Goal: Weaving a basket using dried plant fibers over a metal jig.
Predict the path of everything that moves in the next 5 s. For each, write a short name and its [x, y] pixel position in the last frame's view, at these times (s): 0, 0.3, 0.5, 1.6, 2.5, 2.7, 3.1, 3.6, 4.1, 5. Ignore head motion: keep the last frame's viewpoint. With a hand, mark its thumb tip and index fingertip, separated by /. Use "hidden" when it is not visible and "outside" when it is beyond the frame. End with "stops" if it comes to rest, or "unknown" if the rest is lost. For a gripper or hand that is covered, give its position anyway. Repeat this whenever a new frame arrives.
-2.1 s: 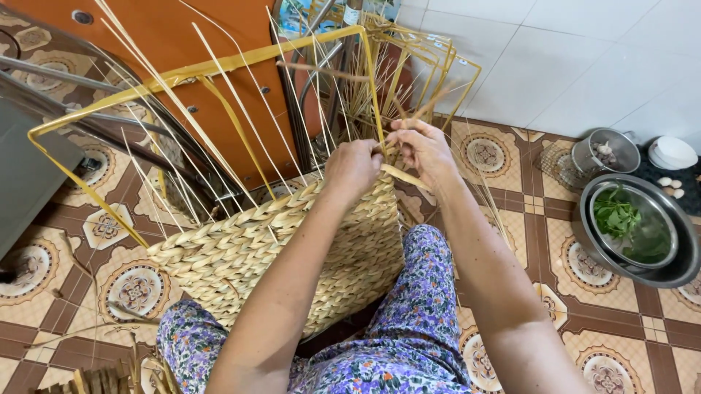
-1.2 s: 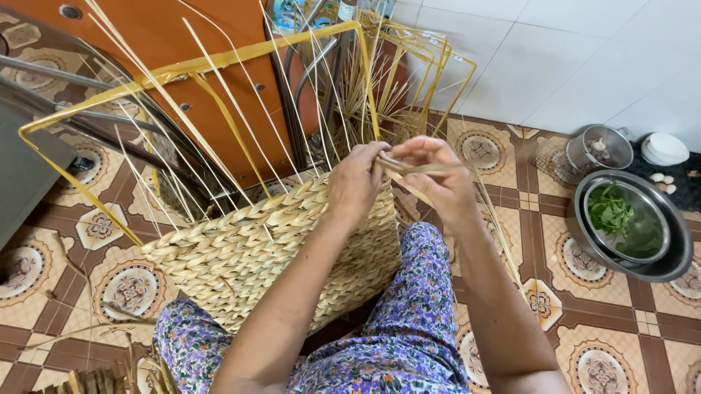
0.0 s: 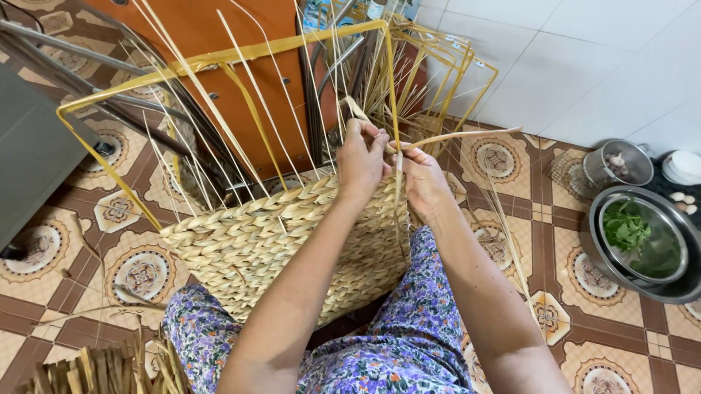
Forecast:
long pale dried fiber strand: [357, 112] [362, 130] [353, 228] [374, 241] [367, 268] [364, 262] [363, 265] [312, 255] [283, 190] [255, 238]
brown dried fiber strand: [460, 135] [462, 133] [441, 167] [388, 82] hidden hidden hidden hidden hidden hidden
left hand: [384, 136]/[376, 137] [389, 175]/[382, 170] [373, 210]/[380, 212] [331, 140]/[345, 152] [402, 164]/[405, 133] [384, 161]/[376, 127] [382, 190]/[363, 156] [357, 171]/[366, 156] [375, 179]/[369, 161] [334, 174]/[321, 176]
right hand: [396, 158]/[393, 145] [397, 161]/[393, 146] [402, 158]/[401, 140] [394, 141]/[389, 134] [389, 144]/[382, 136] [387, 148]/[377, 139] [383, 146]/[384, 143] [393, 146]/[386, 134] [381, 147]/[380, 142] [369, 153]/[364, 149]

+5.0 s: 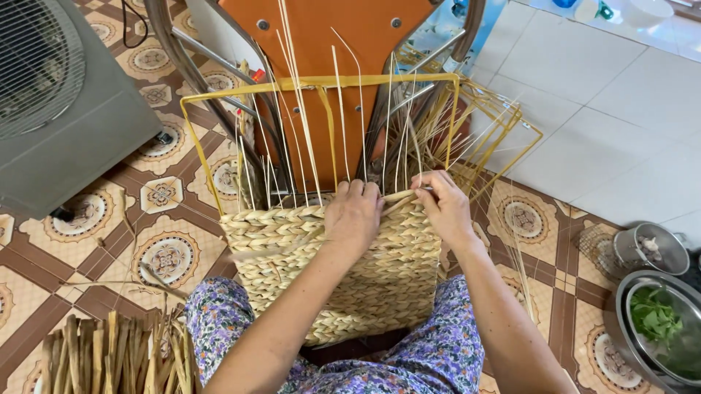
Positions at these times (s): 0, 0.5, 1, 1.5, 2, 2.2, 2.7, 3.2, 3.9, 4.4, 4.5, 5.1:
long pale dried fiber strand: [296, 243] [306, 247] [332, 263] [354, 276] [361, 256] [358, 293] [380, 193] [327, 190] [256, 218] [273, 243] [253, 257] hidden
brown dried fiber strand: hidden hidden hidden [417, 120] [391, 194] [331, 219] [351, 240] [368, 257] [361, 262] [358, 217] [357, 204] [353, 150]
left hand: [381, 201]/[368, 200] [409, 220]/[399, 184] [402, 201]/[393, 191] [406, 188]/[406, 191] [377, 199]/[378, 196] [395, 216]/[388, 182] [367, 200]/[364, 199] [396, 186]/[403, 182] [363, 206]/[355, 192] [388, 223]/[371, 204] [379, 213]/[369, 201] [384, 197]/[379, 186]
right hand: [417, 190]/[415, 186] [419, 185]/[418, 179] [406, 196]/[407, 186] [419, 189]/[416, 182] [409, 188]/[408, 186] [411, 185]/[411, 183] [389, 200]/[388, 188] [407, 191]/[402, 184] [398, 192]/[396, 186] [402, 185]/[399, 176] [431, 175]/[423, 178] [393, 193]/[393, 187]

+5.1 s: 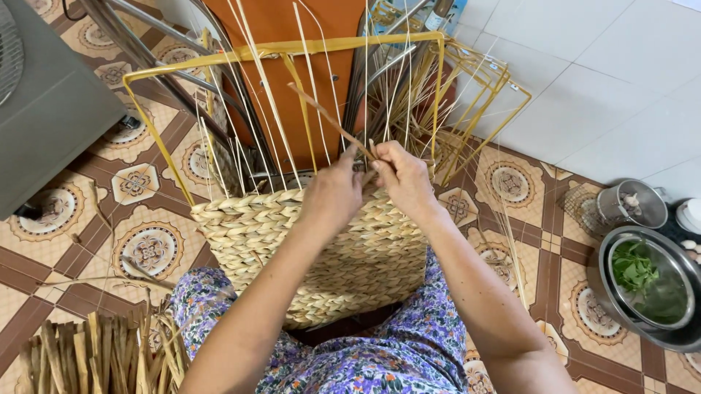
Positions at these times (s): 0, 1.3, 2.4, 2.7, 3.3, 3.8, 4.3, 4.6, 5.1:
long pale dried fiber strand: hidden [311, 251] [311, 251] [311, 251] [311, 251] [356, 187] [322, 257] [361, 179] hidden
brown dried fiber strand: [329, 118] [302, 185] [302, 185] [302, 185] hidden hidden hidden hidden hidden
tan dried fiber strand: hidden hidden [97, 331] [92, 360] [236, 246] [243, 237] [197, 233] [240, 242] [229, 173]
left hand: [367, 168]/[361, 156] [237, 228]/[236, 218] [97, 326]/[96, 316] [167, 245]/[157, 237] [343, 191]/[341, 182] [361, 161]/[357, 157] [366, 170]/[357, 170] [360, 200]/[352, 157] [356, 183]/[342, 175]
right hand: [377, 163]/[376, 157] [373, 202]/[372, 180] [374, 205]/[374, 184] [374, 205]/[370, 191] [384, 195]/[378, 183] [374, 157]/[376, 154] [371, 175]/[374, 172] [363, 144]/[365, 144] [359, 177]/[360, 171]

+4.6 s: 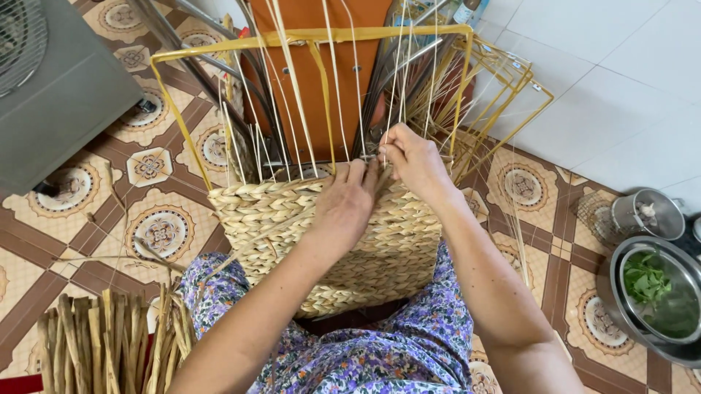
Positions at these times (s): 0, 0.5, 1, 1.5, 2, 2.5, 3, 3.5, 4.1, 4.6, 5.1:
woven basket on yellow metal frame: [331, 204] [337, 221] [329, 210] [333, 209] [332, 209] [326, 214] [334, 205] stops
tan dried fiber strand: [257, 239] [251, 170] [326, 128] [252, 205] [178, 174] [371, 87] [162, 225] [208, 250] [307, 92] [334, 80] [311, 187]
left hand: [377, 205]/[372, 161] [376, 187]/[362, 178] [375, 180]/[375, 180] [358, 208]/[357, 183] [335, 174]/[332, 171] [353, 166]/[354, 169] [317, 184]/[315, 181] [352, 203]/[323, 189] [350, 185]/[339, 178] [330, 150]/[330, 132] [283, 193]/[282, 193]
right hand: [383, 148]/[386, 149] [377, 181]/[378, 176] [374, 168]/[367, 164] [372, 165]/[372, 159] [357, 179]/[352, 165] [365, 165]/[362, 165] [355, 178]/[350, 174] [354, 164]/[357, 159] [349, 170]/[353, 165] [346, 173]/[340, 178] [349, 174]/[338, 154]

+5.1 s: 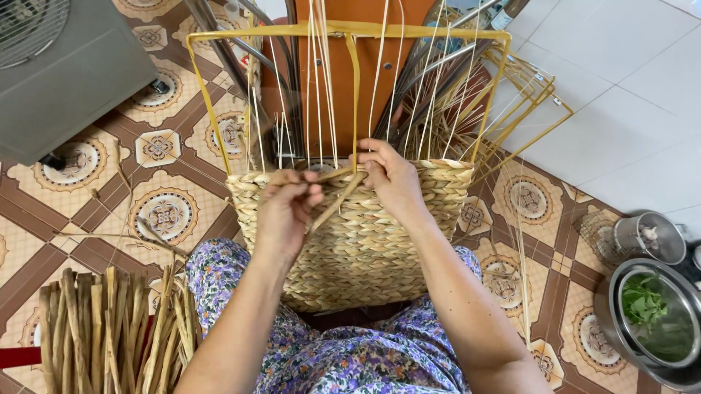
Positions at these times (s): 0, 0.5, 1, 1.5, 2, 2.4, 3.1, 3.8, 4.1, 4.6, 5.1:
tan dried fiber strand: [329, 175] [265, 175] [249, 143] [294, 154] [227, 198] [188, 196] [279, 148] [239, 177] stops
long cream dried fiber strand: hidden hidden hidden hidden hidden hidden hidden hidden [101, 287] [93, 257] [102, 135]
left hand: [301, 178]/[300, 178] [341, 205]/[342, 152] [344, 176]/[325, 172] [353, 182]/[355, 176] [329, 206]/[315, 183] [313, 178]/[306, 167] [328, 191]/[328, 182] [199, 216]/[195, 204] [110, 274]/[110, 272] [94, 251]/[87, 257] [52, 146]/[53, 117]
right hand: [368, 165]/[359, 145] [389, 146]/[381, 131] [348, 162]/[346, 161] [346, 165]/[339, 165] [340, 164]/[342, 159] [324, 175]/[323, 171] [330, 168]/[325, 167] [349, 178]/[342, 154] [370, 196]/[364, 186] [373, 203]/[364, 196] [362, 194]/[355, 181]

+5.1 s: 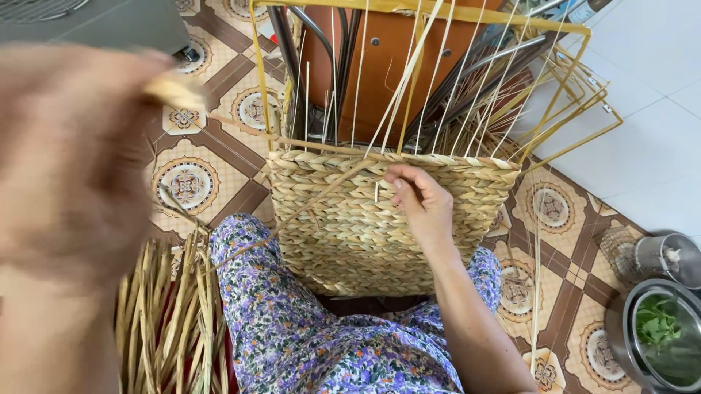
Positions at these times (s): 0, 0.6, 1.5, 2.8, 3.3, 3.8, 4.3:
tan dried fiber strand: [296, 143] [296, 143] [296, 143] [246, 138] [264, 139] [218, 151] hidden
long cream dried fiber strand: [175, 93] [176, 206] [155, 221] [180, 275] [184, 268] [159, 269] [144, 153]
left hand: [127, 99]/[130, 69] [360, 156]/[359, 148] [361, 180]/[358, 146] [331, 159]/[332, 150] [343, 184]/[329, 165] [332, 170]/[336, 156] [312, 152]/[312, 148]
right hand: [396, 183]/[390, 169] [379, 170]/[381, 170] [371, 140]/[375, 142] [358, 154]/[347, 153] [352, 145]/[353, 144] [359, 145]/[354, 142] [337, 159]/[334, 152]

